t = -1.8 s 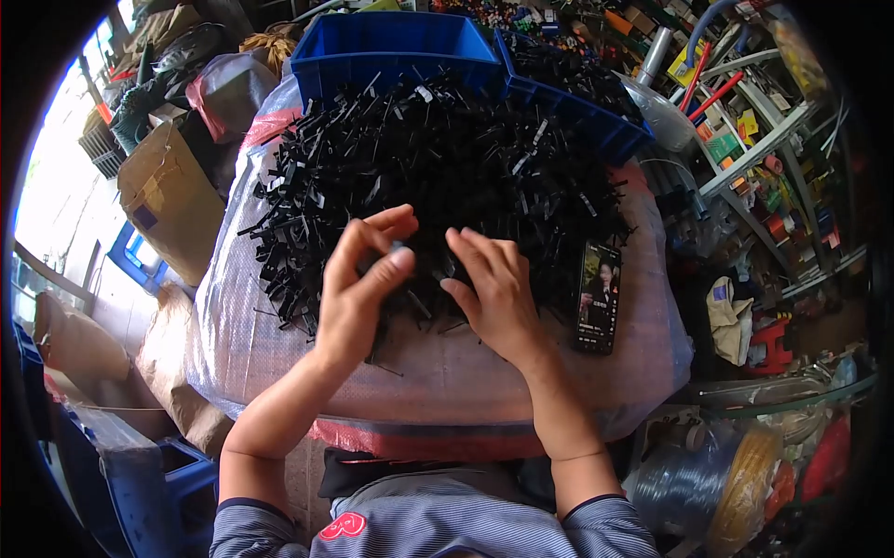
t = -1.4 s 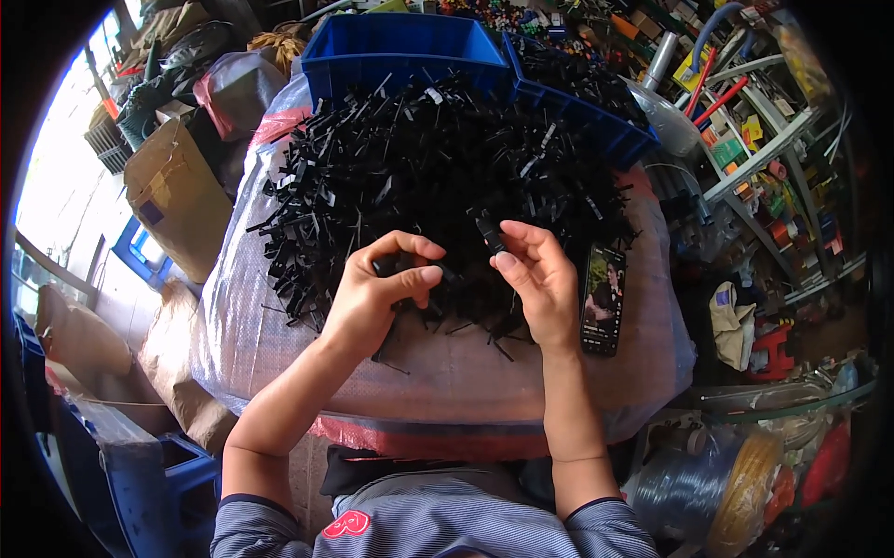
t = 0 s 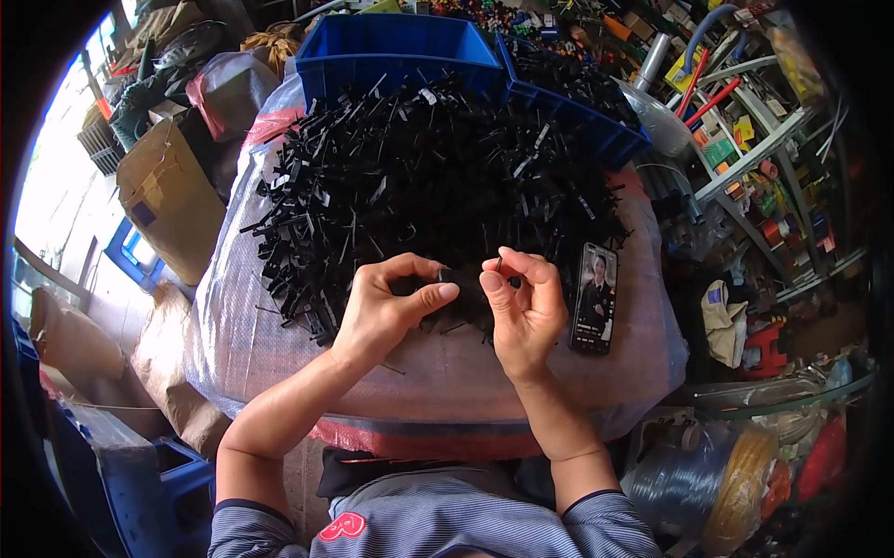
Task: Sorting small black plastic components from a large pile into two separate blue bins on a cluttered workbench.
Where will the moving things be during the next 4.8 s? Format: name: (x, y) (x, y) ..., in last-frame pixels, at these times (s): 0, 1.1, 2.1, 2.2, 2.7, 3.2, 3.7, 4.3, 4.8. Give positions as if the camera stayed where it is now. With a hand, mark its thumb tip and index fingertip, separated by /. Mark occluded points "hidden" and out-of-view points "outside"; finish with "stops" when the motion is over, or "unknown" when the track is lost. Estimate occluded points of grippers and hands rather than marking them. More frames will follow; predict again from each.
bunch of small black plastic parts: (416, 283) (411, 280) (362, 242) (364, 250) (426, 279) (417, 281) (429, 297) (425, 282) (421, 284)
left hand: (453, 290)/(444, 281) (438, 283)/(428, 271) (355, 212)/(363, 204) (365, 217)/(374, 201) (439, 288)/(452, 263) (442, 287)/(442, 264) (444, 298)/(448, 278) (434, 266)/(431, 273) (439, 281)/(428, 272)
right hand: (481, 278)/(501, 253) (454, 310)/(448, 283) (436, 208)/(428, 192) (462, 206)/(454, 195) (478, 270)/(475, 259) (482, 285)/(499, 261) (465, 290)/(457, 285) (441, 304)/(447, 254) (437, 291)/(442, 257)

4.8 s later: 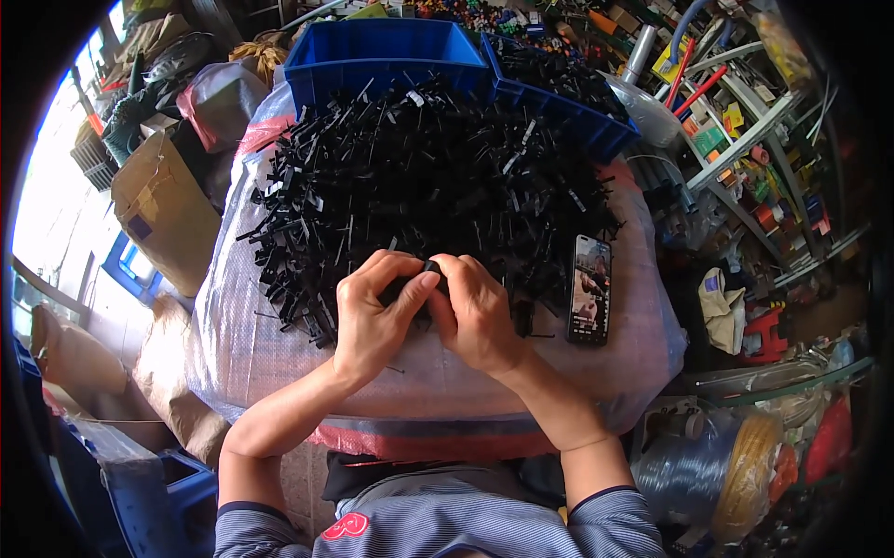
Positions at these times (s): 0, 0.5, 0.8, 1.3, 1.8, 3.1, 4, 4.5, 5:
bunch of small black plastic parts: (416, 280) (469, 337) (601, 172) hidden hidden hidden hidden hidden hidden
bunch of small black plastic parts: hidden hidden hidden hidden hidden (445, 259) (428, 271) (431, 266) (413, 262)
left hand: (434, 277)/(422, 269) (497, 369)/(493, 274) (441, 306)/(432, 239) (415, 300)/(422, 263) (352, 227)/(336, 184) (430, 283)/(434, 248) (429, 280)/(427, 259) (428, 258)/(427, 268) (420, 265)/(412, 258)
right hand: (433, 287)/(436, 253) (490, 295)/(451, 274) (625, 160)/(602, 145) (640, 53)/(627, 66) (469, 234)/(450, 209) (452, 253)/(455, 228) (446, 256)/(437, 257) (435, 281)/(439, 239) (426, 274)/(426, 243)

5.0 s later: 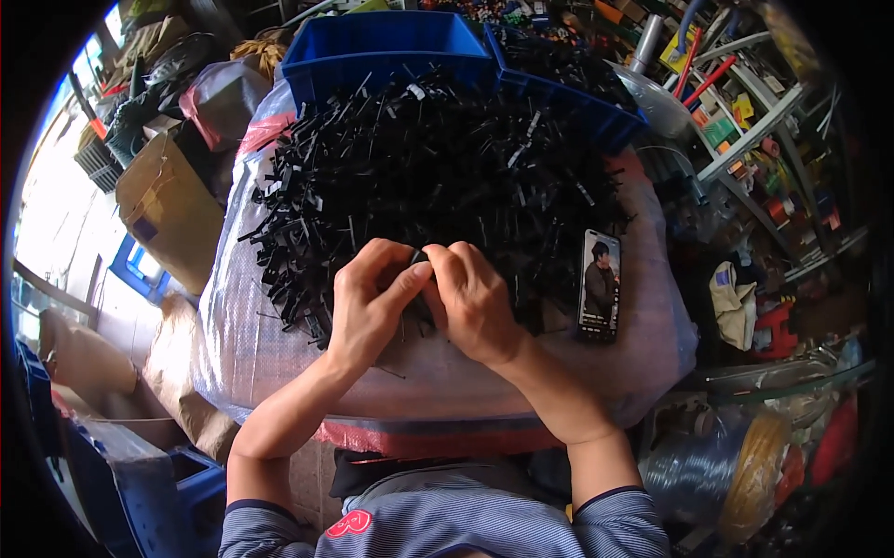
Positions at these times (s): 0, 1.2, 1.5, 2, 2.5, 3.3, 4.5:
bunch of small black plastic parts: (415, 264) (405, 279) (399, 282) (400, 276) (416, 280) (370, 270) (409, 298)
left hand: (421, 267)/(414, 259) (439, 285)/(430, 276) (438, 283)/(433, 255) (423, 272)/(417, 254) (439, 275)/(434, 269) (421, 269)/(412, 229) (439, 292)/(434, 270)
right hand: (429, 275)/(428, 244) (477, 242)/(481, 218) (458, 268)/(448, 255) (439, 276)/(435, 263) (444, 284)/(441, 252) (449, 226)/(445, 202) (461, 273)/(445, 272)

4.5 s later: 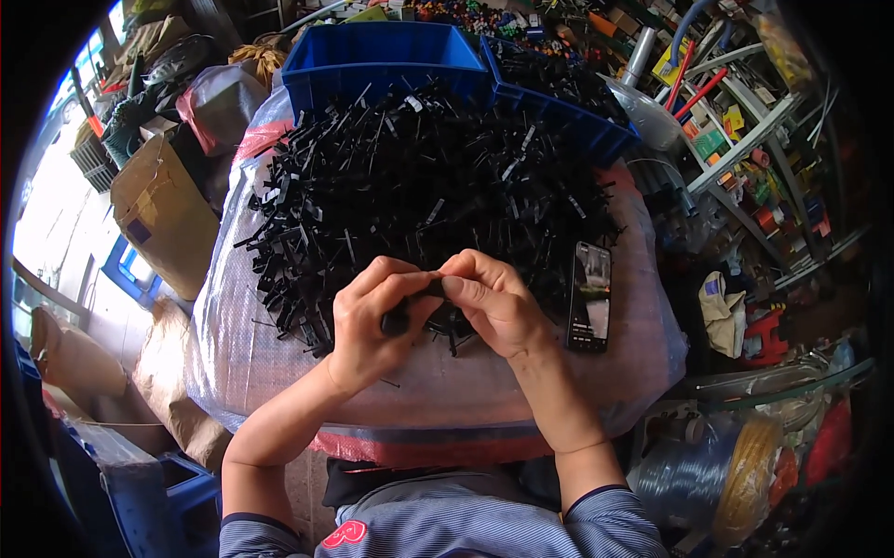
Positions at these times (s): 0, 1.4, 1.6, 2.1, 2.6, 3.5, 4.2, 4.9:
bunch of small black plastic parts: (405, 307) (366, 277) (367, 278) (394, 284) (389, 278) (377, 281) (394, 285) (594, 171)
left hand: (434, 301)/(429, 279) (377, 251)/(377, 242) (389, 255)/(387, 247) (433, 286)/(430, 262) (430, 283)/(427, 271) (414, 265)/(414, 272) (429, 282)/(414, 268) (438, 318)/(430, 254)
right hand: (456, 282)/(440, 282) (448, 330)/(451, 310) (449, 331)/(443, 309) (467, 275)/(463, 270) (467, 270)/(469, 245) (428, 321)/(436, 266) (426, 294)/(428, 253) (623, 151)/(594, 128)

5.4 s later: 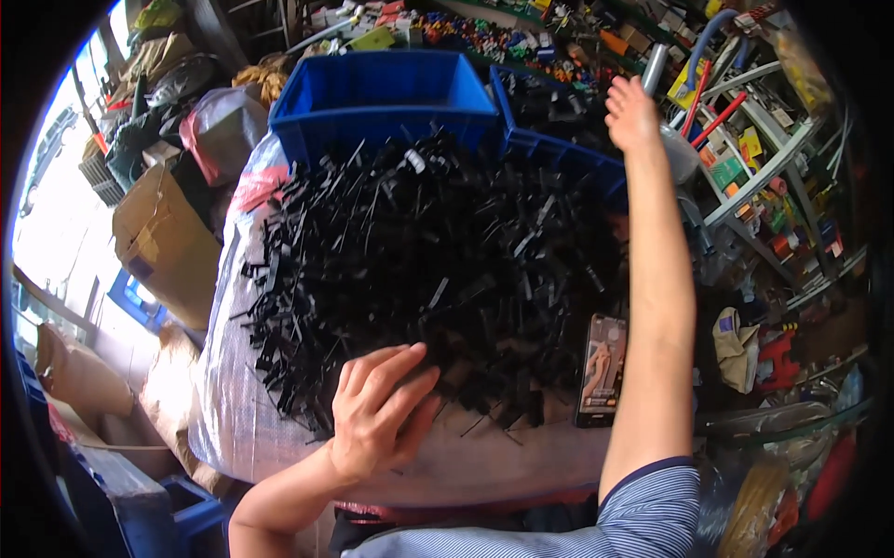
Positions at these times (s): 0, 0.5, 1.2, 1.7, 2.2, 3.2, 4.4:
bunch of small black plastic parts: hidden hidden (448, 378) (438, 388) (430, 382) (359, 352) (413, 391)
left hand: (426, 401)/(431, 373) (405, 358)/(410, 334) (434, 388)/(445, 361) (444, 402)/(440, 380) (420, 377)/(421, 368) (378, 367)/(359, 340) (444, 393)/(443, 384)
right hand: (637, 71)/(614, 83) (503, 370)/(492, 348) (484, 367)/(483, 350) (458, 395)/(450, 381) (439, 436)/(440, 371) (460, 318)/(453, 314) (505, 379)/(508, 356)

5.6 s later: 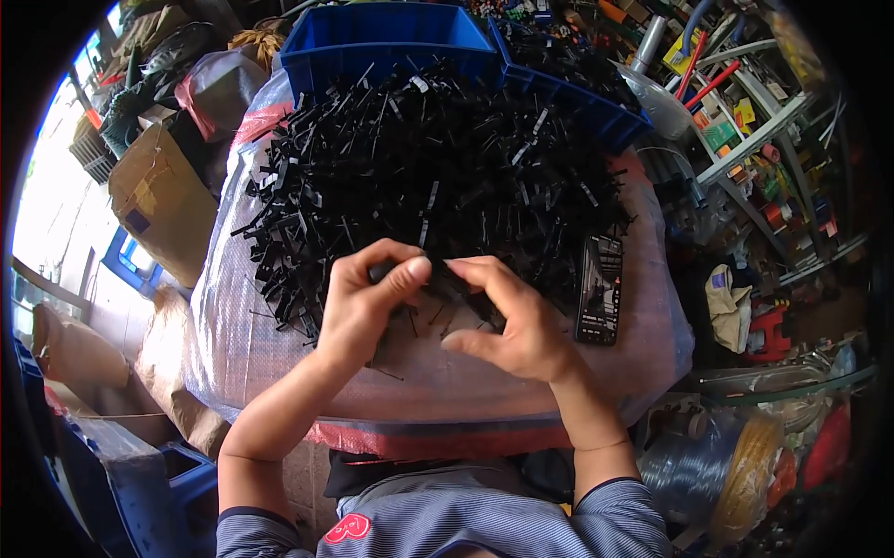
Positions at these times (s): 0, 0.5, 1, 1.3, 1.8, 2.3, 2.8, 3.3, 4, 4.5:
bunch of small black plastic parts: (395, 272) (436, 291) (430, 283) (380, 262) (438, 299) (416, 280) (426, 299) (424, 293) (434, 286) (391, 263)
left hand: (430, 267)/(428, 270) (455, 296)/(445, 289) (452, 288)/(431, 278) (389, 244)/(385, 238) (453, 314)/(454, 281) (449, 294)/(433, 280) (451, 310)/(450, 282) (443, 296)/(437, 280) (457, 294)/(444, 293) (431, 269)/(408, 266)
right hand: (447, 334)/(451, 270) (452, 296)/(452, 264) (451, 285)/(446, 254) (500, 292)/(493, 255) (491, 287)/(470, 274) (502, 277)/(494, 259) (466, 300)/(471, 287) (467, 292)/(448, 281) (456, 302)/(453, 254) (459, 277)/(462, 213)

